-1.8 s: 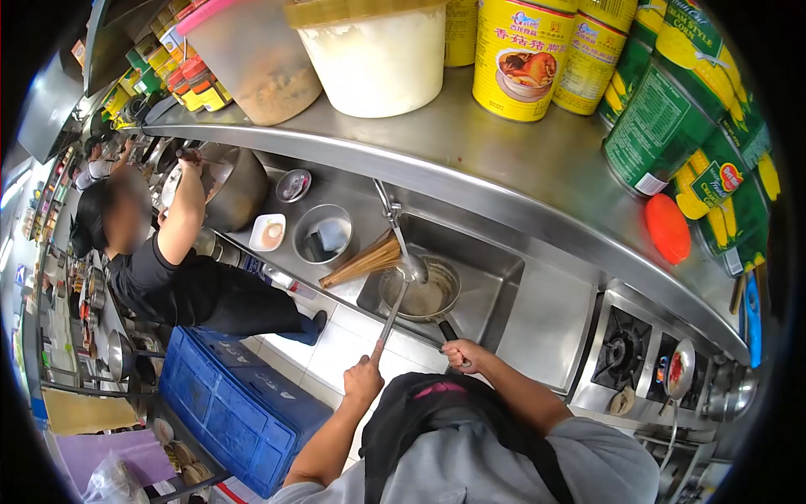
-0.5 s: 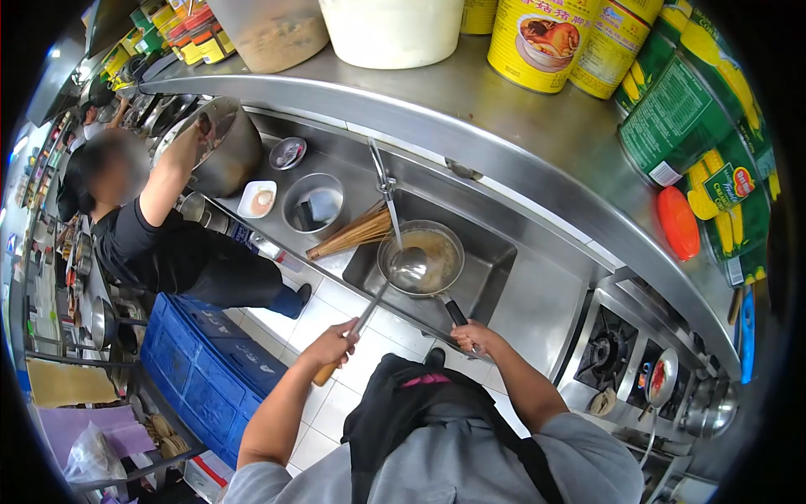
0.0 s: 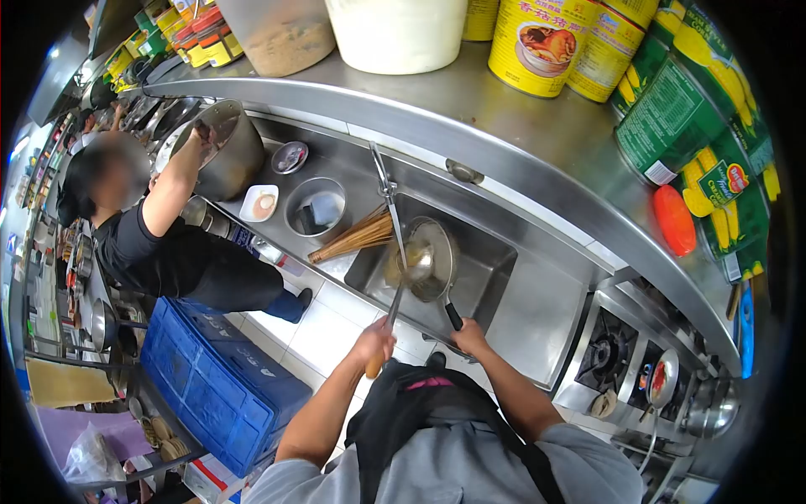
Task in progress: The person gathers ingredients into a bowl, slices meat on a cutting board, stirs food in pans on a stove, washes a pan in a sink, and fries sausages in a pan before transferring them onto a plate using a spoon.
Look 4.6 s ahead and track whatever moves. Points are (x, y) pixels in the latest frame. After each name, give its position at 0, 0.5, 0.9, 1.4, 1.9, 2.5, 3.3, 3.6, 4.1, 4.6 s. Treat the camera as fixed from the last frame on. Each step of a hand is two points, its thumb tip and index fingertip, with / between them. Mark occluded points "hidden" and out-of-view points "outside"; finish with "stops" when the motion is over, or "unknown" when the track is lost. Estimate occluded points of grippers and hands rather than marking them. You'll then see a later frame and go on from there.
steel pan with black handle: (428, 260) (423, 267) (415, 254) (410, 263) (421, 262) (427, 263) (453, 274) (465, 273) (498, 268) (591, 415)
steel ladle with wooden handle: (403, 285) (382, 282) (416, 284) (379, 289) (385, 280) (383, 286) (382, 261) (370, 242) (395, 264) (477, 373)
left hand: (390, 331)/(389, 319) (376, 342)/(367, 321) (385, 330)/(392, 326) (378, 317)/(375, 304) (370, 322)/(369, 310) (353, 345)/(358, 319) (357, 327)/(359, 298) (338, 303)/(347, 270) (356, 342)/(361, 317) (441, 421)/(444, 414)
right hand: (453, 336)/(457, 330) (453, 347)/(459, 342) (451, 340)/(457, 336) (444, 334)/(453, 332) (442, 330)/(455, 329) (445, 337)/(454, 335) (470, 345)/(475, 338) (486, 361)/(492, 352) (493, 383)/(504, 377) (543, 488)/(543, 489)

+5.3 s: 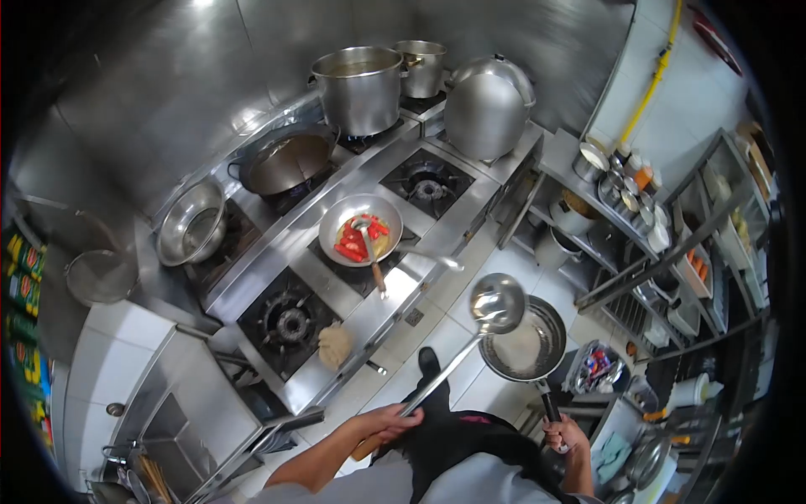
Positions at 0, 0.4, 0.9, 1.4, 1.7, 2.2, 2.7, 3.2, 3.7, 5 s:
steel pan with black handle: (521, 339) (505, 202) (437, 170) (429, 168) stops
steel ladle with wooden handle: (466, 349) (509, 223) (454, 165) stops
metal serving spoon: (369, 246) (369, 246) (365, 239) (367, 235) (349, 249) (351, 234) (346, 244) (346, 242) (357, 228) (345, 252)
left hand: (419, 418)/(415, 421) (518, 253)/(515, 262) (390, 267)/(372, 261) (367, 259)/(362, 244) (348, 273)/(341, 260) (361, 259)/(354, 249) (348, 273)/(341, 257) (351, 269)/(344, 256) (360, 253)/(352, 241) (367, 282)/(357, 281)
right hand: (546, 428)/(550, 422) (535, 279)/(540, 277) (492, 208)/(491, 205) (492, 185)/(488, 196) (507, 221)/(500, 229) (515, 278)/(513, 283) (514, 272)/(511, 276) (522, 277)/(519, 280) (489, 307)/(490, 310) (403, 313)/(399, 321)

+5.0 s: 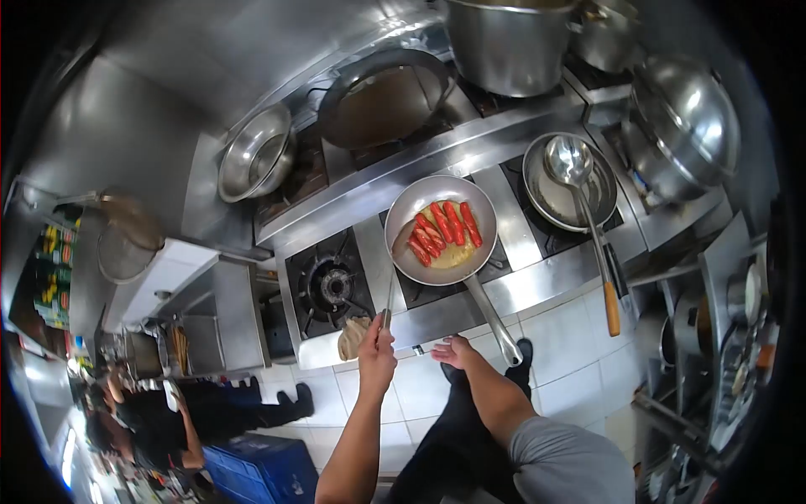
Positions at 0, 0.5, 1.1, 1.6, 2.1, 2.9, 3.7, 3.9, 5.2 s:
frying pan with silver handle: (441, 231) (437, 235) (382, 331) outside outside outside outside outside outside
metal serving spoon: (395, 265) (413, 310) outside outside outside outside outside outside outside
red sausage: (471, 224) hidden hidden outside outside outside outside outside outside
red sausage: (455, 223) hidden hidden outside outside outside outside outside outside
left hand: (386, 332)/(382, 317) (430, 357)/(425, 346) (438, 497)/(422, 485) outside outside outside unknown
right hand: (452, 332)/(442, 338) (500, 317)/(512, 327) (515, 385)/(528, 379) outside outside outside outside outside outside

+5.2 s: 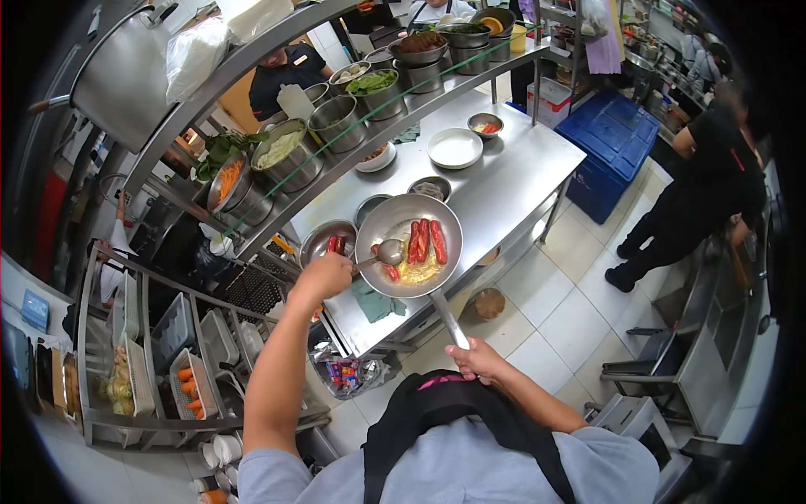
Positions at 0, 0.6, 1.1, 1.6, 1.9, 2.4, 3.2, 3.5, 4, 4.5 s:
metal serving spoon: (379, 257) (410, 277) (419, 281) (407, 283) (410, 287) (409, 289) (299, 271) (366, 262) (417, 277) (426, 281)
red sausage: (438, 242) (452, 259) (456, 256) (438, 266) (440, 266) (435, 259) (334, 257) stops
red sausage: (423, 239) (444, 257) (446, 253) (434, 251) (436, 250) (428, 246) (321, 250) stops
red sausage: (414, 243) (435, 260) (437, 255) (414, 253) (404, 261) (402, 261) (400, 256) (398, 257) (436, 264) (444, 262)
left hand: (347, 269)/(349, 268) (379, 307)/(382, 297) (383, 310)/(390, 304) (375, 316)/(379, 307) (380, 323)/(384, 314) (374, 323)/(382, 316) (299, 307)/(295, 296) (350, 309)/(347, 296) (401, 340)/(398, 322) (406, 338)/(405, 320)

